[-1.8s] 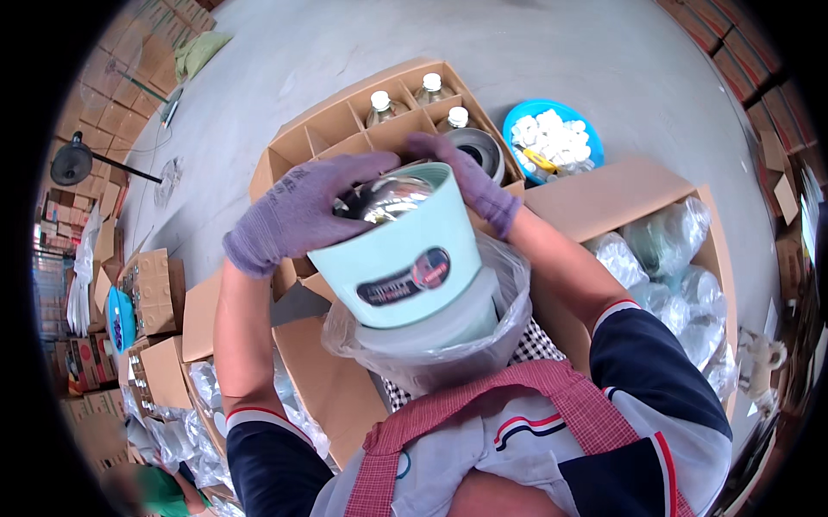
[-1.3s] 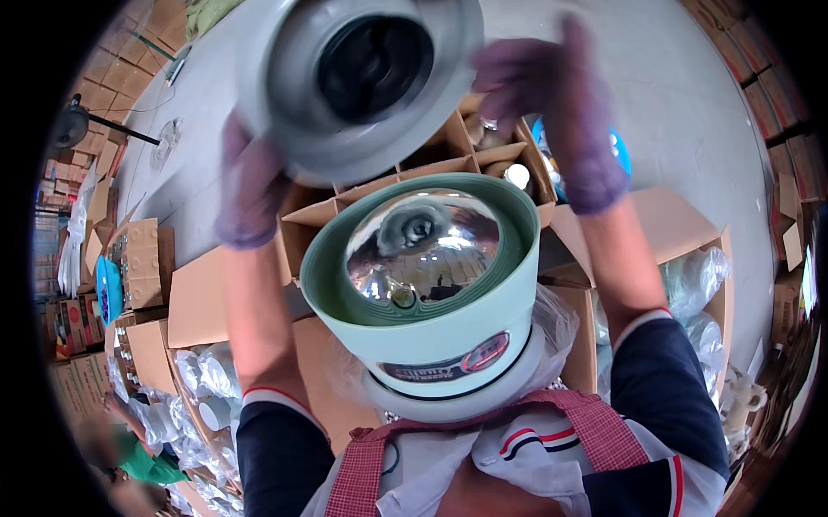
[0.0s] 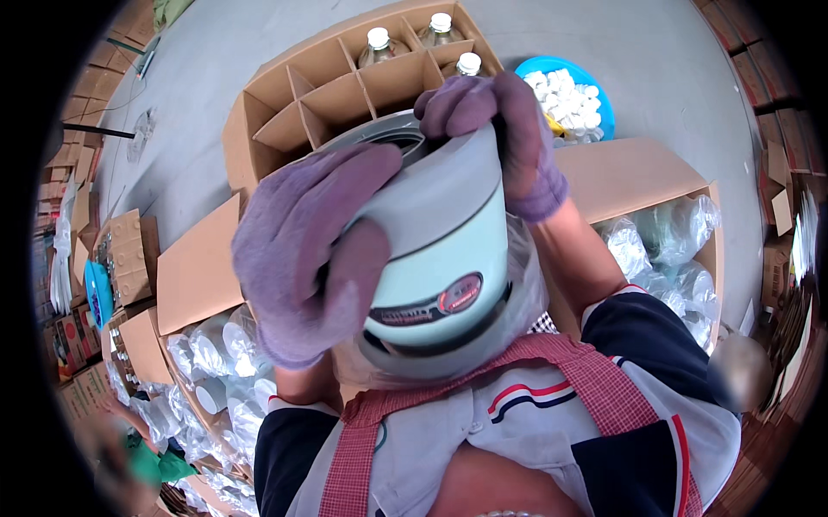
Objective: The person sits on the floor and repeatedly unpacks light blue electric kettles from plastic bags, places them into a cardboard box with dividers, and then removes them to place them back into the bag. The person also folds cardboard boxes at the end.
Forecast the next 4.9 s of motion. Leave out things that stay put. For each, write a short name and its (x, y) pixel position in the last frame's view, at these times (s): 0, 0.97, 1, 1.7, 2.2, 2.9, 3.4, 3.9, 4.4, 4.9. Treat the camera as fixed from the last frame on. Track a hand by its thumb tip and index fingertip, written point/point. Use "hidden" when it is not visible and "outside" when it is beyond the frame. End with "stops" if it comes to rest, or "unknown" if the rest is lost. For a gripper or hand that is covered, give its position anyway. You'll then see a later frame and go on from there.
mint green thermos body: (433, 284) (456, 290) (451, 295) (638, 270) (657, 241) (661, 255) hidden hidden hidden hidden
gray round thermos base: (420, 181) (440, 108) (434, 111) hidden hidden hidden hidden hidden hidden hidden
clear plastic bag: (479, 343) (457, 365) (457, 376) (661, 303) (668, 238) (664, 250) hidden hidden hidden hidden
mint green thermos body: hidden hidden hidden hidden hidden hidden (737, 217) (490, 245) (427, 263) (414, 227)
gray round thermos base: hidden hidden hidden hidden hidden hidden hidden (502, 110) (412, 182) (395, 127)
clear plastic bag: hidden hidden hidden hidden hidden hidden (765, 206) (487, 277) (435, 297) (421, 253)
left hand: (346, 234)/(363, 167) (376, 357)/(374, 293) (350, 345)/(341, 287) (494, 116)/(506, 105) (587, 284)/(614, 253) (596, 285)/(619, 246) (500, 127)/(506, 112) (468, 311)/(428, 255) (305, 199)/(339, 161) (256, 138)/(276, 71)
right hand: (486, 108)/(450, 123) (540, 113)/(476, 95) (527, 118)/(464, 100) (625, 340)/(635, 322) (642, 277)/(639, 275) (580, 271)/(588, 253) (718, 328)/(721, 292) (550, 218)/(592, 148) (454, 121)/(418, 148) (438, 81)/(406, 66)

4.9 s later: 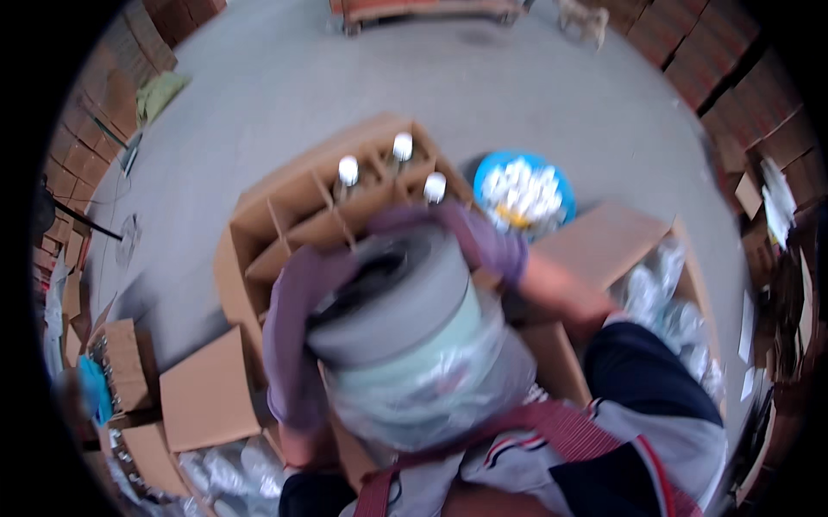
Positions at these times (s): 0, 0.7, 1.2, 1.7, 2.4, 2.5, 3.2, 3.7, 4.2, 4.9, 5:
mint green thermos body: (414, 362) (393, 367) (393, 367) (434, 359) (427, 371) (427, 371) (427, 371) (430, 394) (449, 410) (437, 386) (446, 398)
gray round thermos base: (386, 291) (327, 250) (323, 273) (314, 343) (327, 246) (344, 227) (337, 276) (372, 345) (409, 380) (394, 353) (408, 375)
silver glass liner: hidden (444, 244) (345, 163) (428, 353) (403, 335) (403, 335) (403, 335) hidden hidden hidden hidden
clear plastic bag: (427, 388) (457, 428) stops
left hand: (282, 343)/(275, 260) (283, 238)/(282, 227) (261, 167)/(352, 122) (409, 419)/(452, 333) (334, 255)/(321, 247) (346, 252)/(333, 244) (294, 352)/(262, 259) (335, 425)/(320, 303) (379, 428)/(368, 370) (258, 298)/(357, 265) (282, 358)/(362, 315)
right hand: (417, 249)/(384, 229) (453, 255)/(446, 232) (426, 335)/(380, 270) (477, 251)/(383, 275) (343, 217)/(353, 213) (359, 210)/(370, 202) (448, 156)/(387, 167) (446, 225)/(392, 258) (441, 301)/(428, 326) (462, 300)/(428, 306) (477, 285)/(450, 311)

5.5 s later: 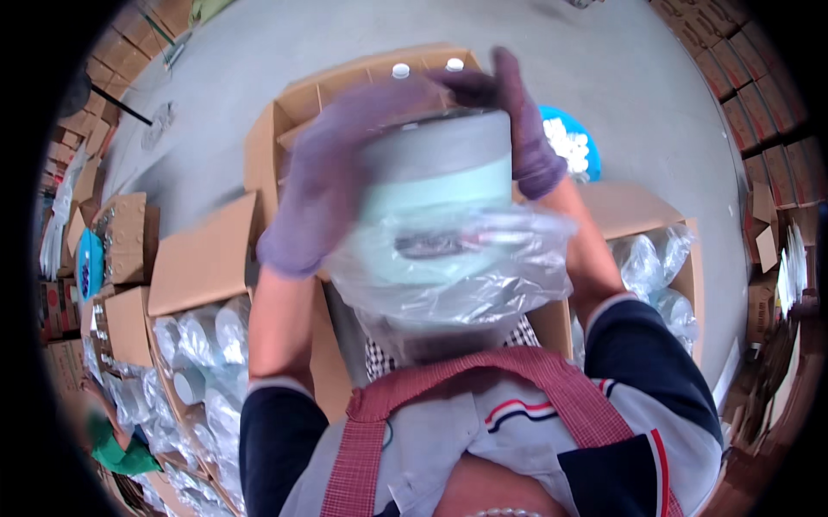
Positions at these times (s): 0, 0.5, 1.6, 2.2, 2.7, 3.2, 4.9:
mint green thermos body: (437, 233) (417, 267) (594, 239) hidden hidden hidden hidden
clear plastic bag: (450, 271) (429, 283) (605, 239) hidden hidden hidden hidden
light blue thermos body: hidden hidden hidden (248, 331) (265, 320) (245, 315) (402, 219)
left hand: (344, 130)/(378, 111) (331, 188)/(318, 137) (253, 338)/(263, 320) (257, 367)/(249, 365) (257, 344)/(257, 333) (239, 367)/(243, 361) (339, 87)/(366, 82)
right hand: (529, 50)/(443, 72) (491, 91)/(455, 48) (595, 285)/(599, 263) (620, 299)/(622, 285) (627, 243)/(623, 225) (598, 263)/(592, 239) (443, 112)/(402, 99)

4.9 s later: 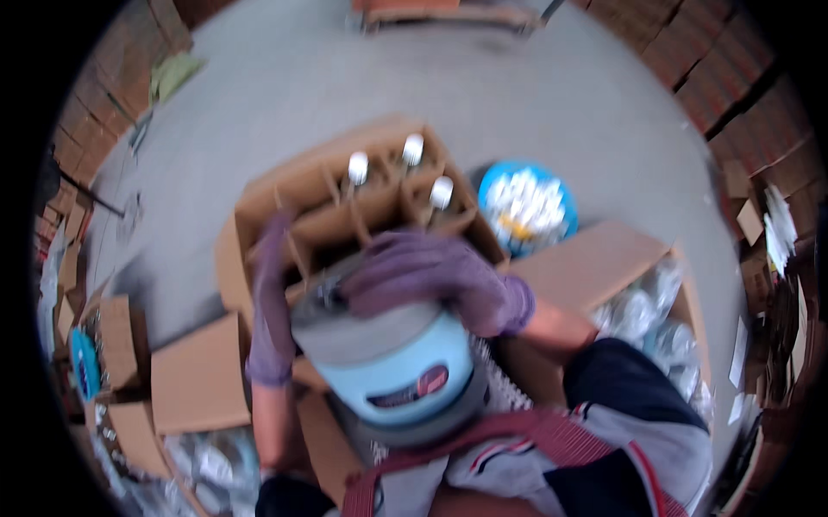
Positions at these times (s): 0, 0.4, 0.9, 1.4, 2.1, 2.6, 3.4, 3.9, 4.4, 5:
light blue thermos body: (399, 375) (403, 366) (386, 350) (410, 374) (410, 374) (410, 374) (407, 394) (420, 401) (402, 409) (408, 394)
gray round thermos base: (362, 317) (383, 291) (341, 262) (344, 259) (333, 255) (326, 253) (346, 323) (388, 342) (359, 347) (353, 348)
silver glass liner: (439, 203) (439, 203) (439, 203) (434, 187) (370, 239) (409, 321) hidden hidden hidden hidden
left hand: (298, 263)/(326, 235) (266, 273)/(322, 220) (284, 260)/(280, 211) (331, 232)/(332, 221) (307, 326)/(294, 196) (299, 256)/(279, 233) (265, 383)/(282, 286) (356, 399)/(349, 336) (276, 364)/(325, 333) (305, 332)/(326, 295)
right hand: (421, 269)/(372, 250) (395, 226)/(374, 221) (387, 190)/(367, 206) (432, 178)/(418, 152) (479, 203)/(403, 211) (355, 211)/(361, 199) (427, 222)/(359, 234) (426, 272)/(411, 293) (406, 286)/(381, 299) (437, 290)/(367, 297)

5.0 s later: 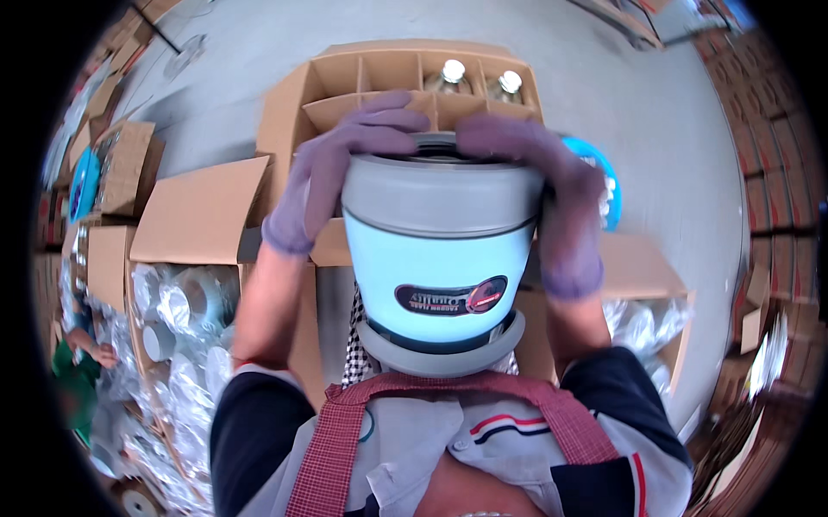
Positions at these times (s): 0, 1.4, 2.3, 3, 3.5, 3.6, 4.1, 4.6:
light blue thermos body: (440, 278) (446, 280) (160, 339) (203, 336) (222, 315) (213, 304) stops
gray round thermos base: (440, 184) (477, 180) hidden hidden hidden hidden hidden hidden
clear plastic bag: hidden hidden (152, 407) (187, 345) (213, 330) (210, 321) stops
light blue thermos body: hidden hidden hidden (182, 292) (219, 274) (226, 287) (196, 268) (301, 221)
clear plastic bag: hidden hidden hidden (180, 292) (213, 272) (225, 286) (201, 273) (299, 241)
left hand: (385, 153)/(423, 131) (435, 159)/(465, 126) (212, 395)/(195, 360) (195, 340)/(197, 323) (189, 296)/(193, 285) (207, 305)/(213, 297) (213, 309)/(214, 304) (229, 333)/(210, 296)
right hand: (579, 150)/(485, 139) (576, 125)/(502, 132) (326, 190)/(319, 174) (220, 334)/(197, 306) (266, 310)/(233, 300) (269, 311)/(233, 300) (257, 312)/(222, 294) (397, 35)/(337, 57)

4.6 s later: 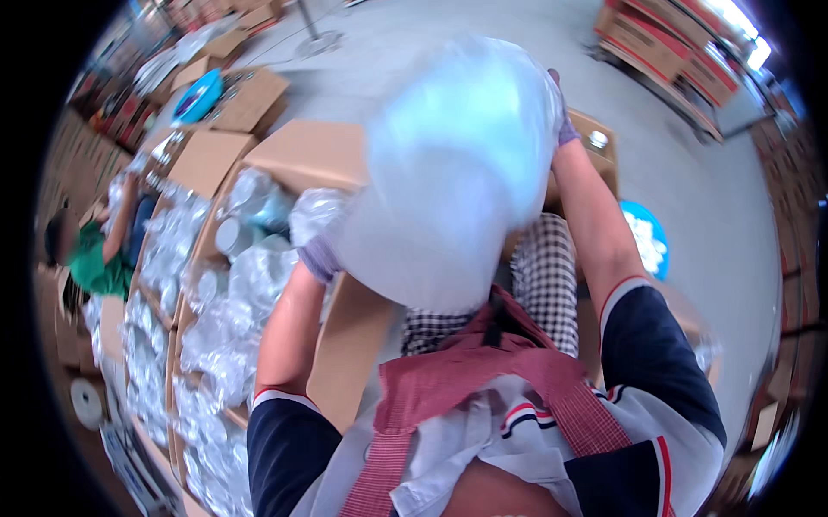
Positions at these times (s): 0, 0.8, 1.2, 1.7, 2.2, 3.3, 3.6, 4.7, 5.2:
light blue thermos body: (446, 174) (529, 231) (519, 239) (512, 229) (499, 218) (511, 235) (519, 250) (500, 274) (529, 284)
gray round thermos base: hidden (551, 165) (544, 161) (534, 140) (489, 154) (519, 106) (495, 139) (558, 142) (586, 150)
silver glass liner: (595, 141) (595, 141) (595, 141) (595, 141) (549, 140) (541, 187) (528, 211) hidden hidden
clear plastic bag: (440, 187) (411, 312) stops
left hand: (370, 213)/(369, 180) (545, 115)/(556, 115) (536, 102)/(537, 91) (554, 102)/(535, 66) (495, 108)/(492, 108) (553, 169)/(566, 158) (470, 137)/(460, 119) (532, 148)/(540, 131) (563, 175)/(572, 150)
right hand: (549, 77)/(508, 79) (607, 147)/(578, 145) (594, 119)/(561, 120) (606, 104)/(563, 108) (551, 137)/(552, 129) (609, 130)/(552, 127) (539, 122)/(518, 125) (608, 135)/(576, 141) (630, 158)/(605, 170)

